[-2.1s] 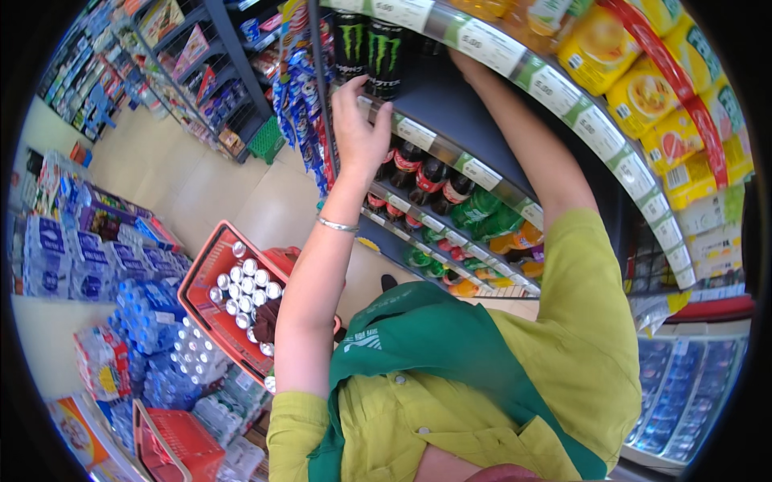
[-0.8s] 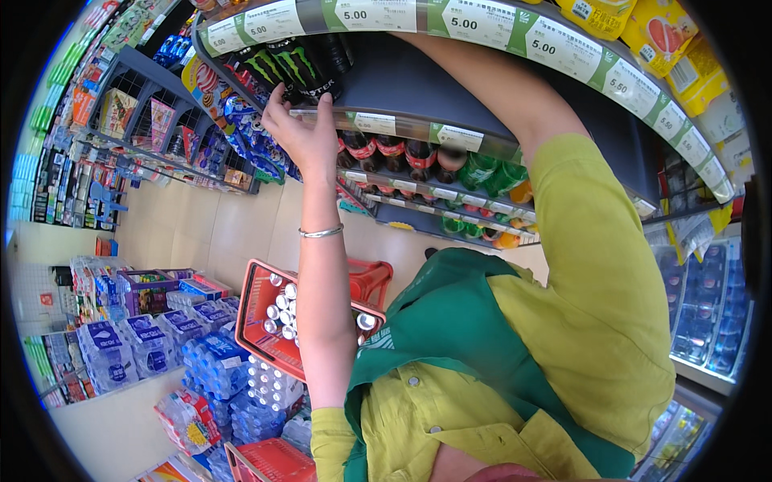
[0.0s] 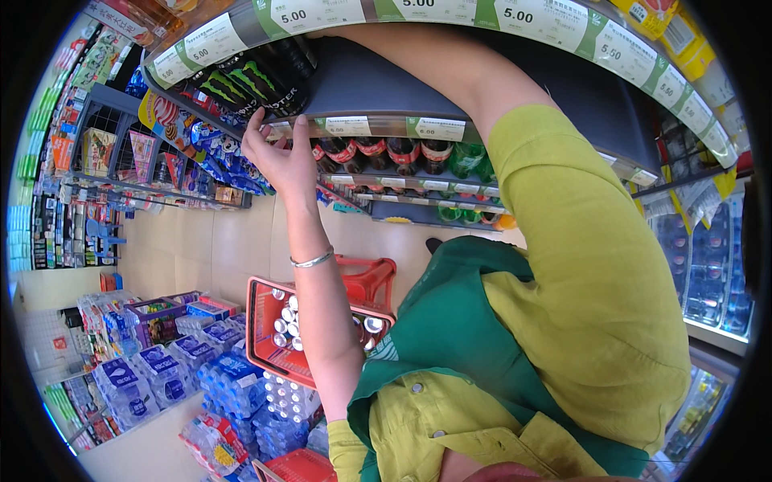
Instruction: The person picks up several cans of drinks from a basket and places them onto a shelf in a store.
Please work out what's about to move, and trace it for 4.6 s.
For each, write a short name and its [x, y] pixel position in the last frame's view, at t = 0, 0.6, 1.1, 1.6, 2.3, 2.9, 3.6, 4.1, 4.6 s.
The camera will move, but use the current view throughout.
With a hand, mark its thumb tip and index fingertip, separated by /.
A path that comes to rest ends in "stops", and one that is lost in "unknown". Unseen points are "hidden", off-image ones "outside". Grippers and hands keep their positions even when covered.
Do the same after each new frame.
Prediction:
dark brown cloth: [347, 335] [347, 335] [347, 335] [347, 335] [347, 335] [347, 335] [348, 325] [311, 345] [328, 375]
left hand: [303, 118]/[263, 109] [299, 108]/[258, 104] [299, 113]/[262, 106] [300, 97]/[251, 101] [307, 105]/[256, 104] [316, 91]/[266, 106] [350, 338]/[326, 325] [307, 356]/[304, 355] [329, 372]/[320, 365]
right hand: [285, 19]/[282, 15] [291, 19]/[288, 15] [291, 14]/[288, 9] [292, 19]/[288, 14] [310, 2]/outside outside [363, 62]/[355, 50] [345, 328]/[340, 323] [316, 347]/[315, 357]

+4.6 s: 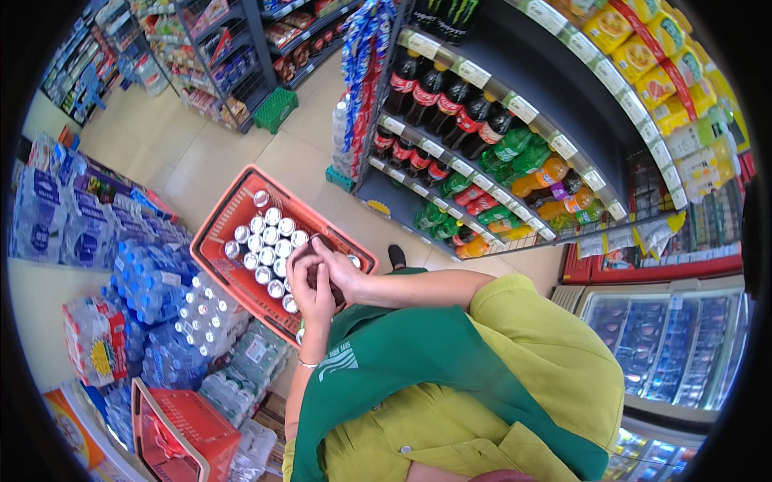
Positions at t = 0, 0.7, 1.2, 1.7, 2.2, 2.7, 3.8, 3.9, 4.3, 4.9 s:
dark brown cloth: [317, 272] [357, 284] [280, 275] stops
green drink can: [321, 312] [321, 312] [321, 312] [319, 312] [321, 312] [314, 283] [313, 288] [311, 288] [309, 278] [392, 239]
left hand: [324, 266]/[316, 256] [328, 260]/[340, 266] [263, 263]/[263, 262] [323, 327]/[308, 315] [331, 334]/[310, 319] [278, 292]/[284, 281] [283, 291]/[275, 279] [282, 288]/[265, 270] [281, 273]/[290, 253] [366, 236]/[372, 221]
right hand: [317, 238]/[300, 255] [360, 265]/[354, 261] [372, 264]/[371, 257] [336, 310]/[325, 296] [331, 323]/[315, 305] [343, 273]/[321, 261] [337, 256]/[320, 269] [335, 263]/[322, 278] [336, 272]/[321, 287] [404, 223]/[378, 227]

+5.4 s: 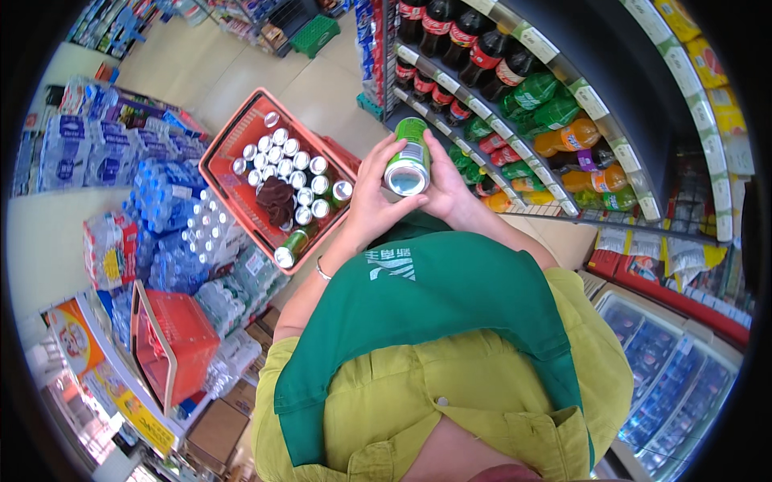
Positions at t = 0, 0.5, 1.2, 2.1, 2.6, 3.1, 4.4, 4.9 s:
green drink can: [409, 157] [390, 150] [341, 163] [359, 138] [362, 137] [399, 137] [387, 154] [353, 176]
left hand: [424, 201]/[400, 143] [407, 205]/[378, 145] [354, 204]/[324, 152] [348, 173]/[317, 137] [352, 167]/[323, 136] [381, 157]/[365, 128] [384, 183]/[375, 145] [362, 202]/[346, 165]
right hand: [429, 131]/[398, 138] [409, 126]/[382, 135] [364, 135]/[329, 148] [369, 134]/[353, 127] [366, 137]/[351, 129] [403, 137]/[392, 126] [367, 166]/[386, 140] [345, 186]/[356, 150]

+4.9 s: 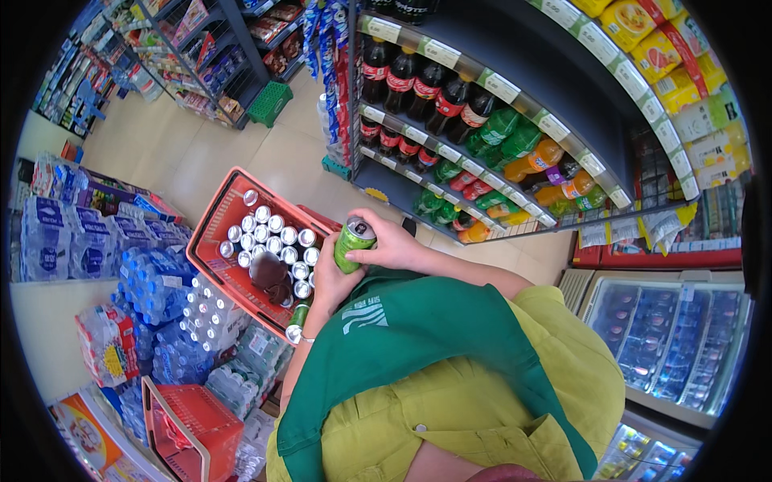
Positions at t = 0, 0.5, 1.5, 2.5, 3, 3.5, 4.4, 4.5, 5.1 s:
dark brown cloth: [270, 275] [270, 275] [282, 281] [294, 280] [299, 274] [275, 284] [314, 284] [315, 283] [333, 280]
green drink can: [353, 245] [336, 258] [334, 261] [319, 275] [321, 275] [318, 273] [306, 257] [308, 257] [316, 271]
left hand: [365, 267]/[343, 235] [340, 281]/[321, 252] [271, 283]/[269, 276] [288, 287]/[283, 282] [306, 282]/[296, 279] [279, 290]/[271, 292] [309, 298]/[306, 294] [310, 297]/[308, 293] [331, 297]/[327, 291]
right hand: [351, 256]/[352, 219] [338, 272]/[332, 236] [344, 275]/[331, 246] [331, 287]/[311, 269] [331, 286]/[313, 268] [331, 278]/[310, 263] [315, 262]/[309, 236] [317, 262]/[312, 236] [315, 262]/[326, 251]

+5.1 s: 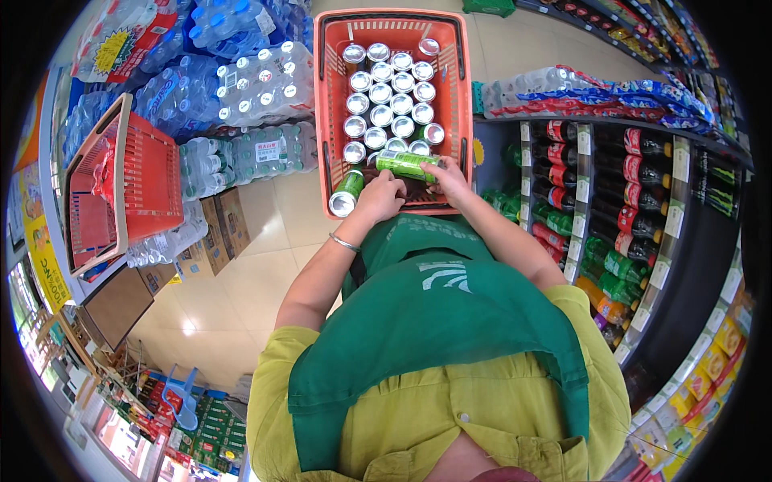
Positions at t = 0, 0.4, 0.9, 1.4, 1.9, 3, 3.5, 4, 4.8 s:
green drink can: [408, 165] [419, 162] [422, 159] [417, 150] [414, 146] hidden hidden hidden hidden
blue and yellow Monster can: [353, 55] [353, 55] [353, 55] [351, 58] [377, 59] [403, 120] [424, 138] [428, 141] [417, 149]
left hand: [398, 202]/[401, 193] [405, 178]/[403, 148] [410, 179]/[404, 149] [419, 178]/[404, 147] [402, 136]/[392, 122] [364, 90]/[411, 93] [403, 98]/[429, 108] [413, 103]/[412, 101] [393, 106]/[388, 96]
right hand: [421, 162]/[431, 161] [427, 155]/[438, 151] [425, 118]/[431, 112] [353, 70]/[352, 46] [399, 58]/[403, 48] [449, 132]/[407, 162] [459, 134]/[420, 183] [461, 143]/[420, 184] [462, 148]/[420, 194]

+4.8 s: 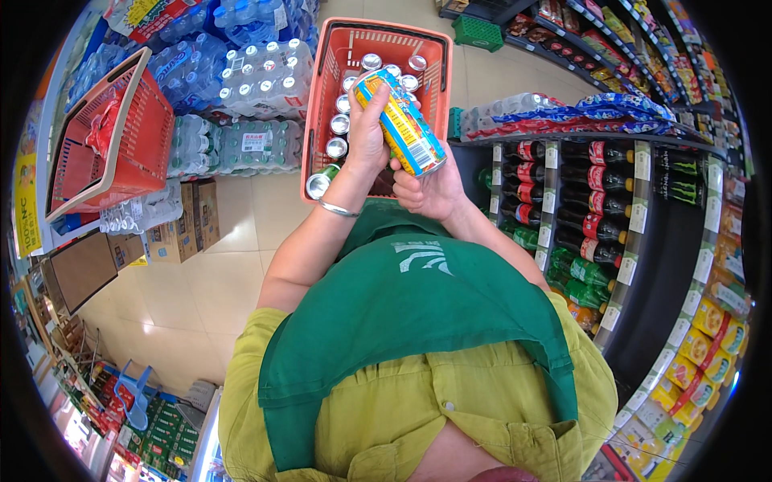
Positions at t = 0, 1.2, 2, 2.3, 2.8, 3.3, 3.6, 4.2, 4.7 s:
blue and yellow Monster can: [398, 123] [377, 63] [351, 63] stops
left hand: [383, 84]/[379, 80] [386, 181]/[378, 154] [390, 188]/[384, 173] stops
right hand: [437, 134]/[396, 165] [382, 76]/[399, 58] [351, 68]/[350, 49] [364, 90]/[352, 74] [359, 91]/[355, 73] [373, 90]/[374, 69] [370, 90]/[371, 70] [352, 102]/[338, 92] [360, 110]/[348, 91]

